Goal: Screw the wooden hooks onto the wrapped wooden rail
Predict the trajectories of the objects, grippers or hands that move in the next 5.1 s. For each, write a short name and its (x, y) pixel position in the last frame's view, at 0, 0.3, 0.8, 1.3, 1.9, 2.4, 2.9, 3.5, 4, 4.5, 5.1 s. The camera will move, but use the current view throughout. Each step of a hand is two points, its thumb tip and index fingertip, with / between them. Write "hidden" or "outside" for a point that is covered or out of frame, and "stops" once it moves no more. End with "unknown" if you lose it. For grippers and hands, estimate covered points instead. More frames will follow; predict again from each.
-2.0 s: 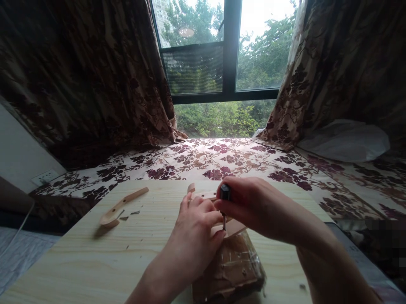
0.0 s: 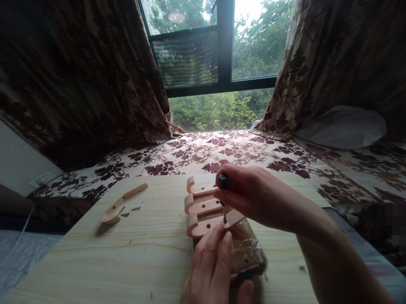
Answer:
left hand: (241, 276)/(232, 235) (247, 259)/(230, 219) (245, 260)/(229, 221) (242, 258)/(231, 221) (243, 257)/(229, 220) unknown
right hand: (217, 193)/(232, 194) (216, 191)/(233, 193) (218, 200)/(226, 201) (217, 196)/(234, 200) (220, 190)/(229, 190) (222, 187)/(227, 190) (215, 187)/(227, 192) (215, 188)/(224, 189) (217, 188)/(221, 188) (218, 196)/(221, 199) (215, 188)/(225, 193)

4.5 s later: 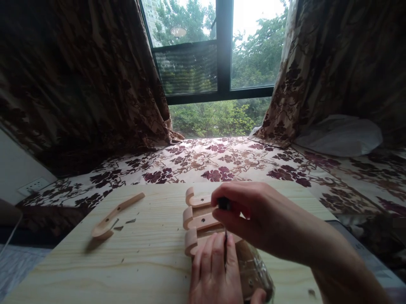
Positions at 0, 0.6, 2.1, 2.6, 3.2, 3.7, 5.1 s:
black-handled screwdriver: (224, 209) (228, 203) (229, 205) (227, 207) (227, 211) (225, 208) (215, 215)
left hand: (252, 283)/(228, 236) (252, 286)/(229, 238) (249, 283)/(232, 237) (251, 285)/(232, 238) (252, 285)/(233, 238) (251, 286)/(233, 240) (244, 289)/(228, 242)
right hand: (220, 213)/(224, 217) (217, 204)/(228, 208) (220, 204)/(226, 204) (218, 212)/(222, 208) (221, 213)/(227, 215) (218, 207)/(229, 210) (231, 210)/(229, 226)

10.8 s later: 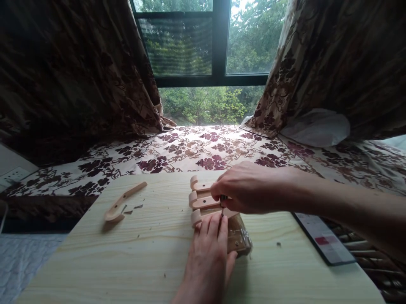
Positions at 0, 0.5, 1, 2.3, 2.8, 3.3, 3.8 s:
left hand: (225, 249)/(226, 218) (226, 248)/(227, 218) (226, 248)/(227, 219) (234, 244)/(227, 216) stops

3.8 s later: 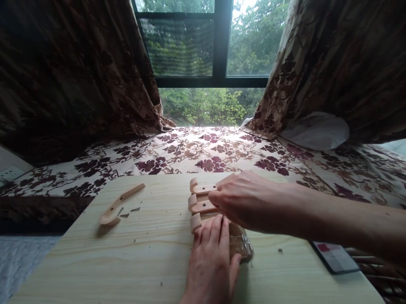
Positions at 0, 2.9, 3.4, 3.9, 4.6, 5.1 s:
right hand: (225, 206)/(229, 212) (243, 212)/(245, 213) unknown

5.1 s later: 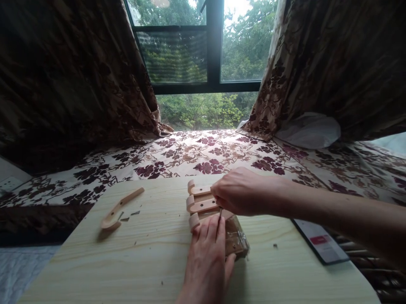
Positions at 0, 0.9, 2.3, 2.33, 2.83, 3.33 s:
left hand: (223, 251)/(226, 220) (226, 252)/(225, 221) (225, 250)/(225, 220) (225, 250)/(225, 220) (226, 250)/(225, 220) (228, 237)/(227, 214)

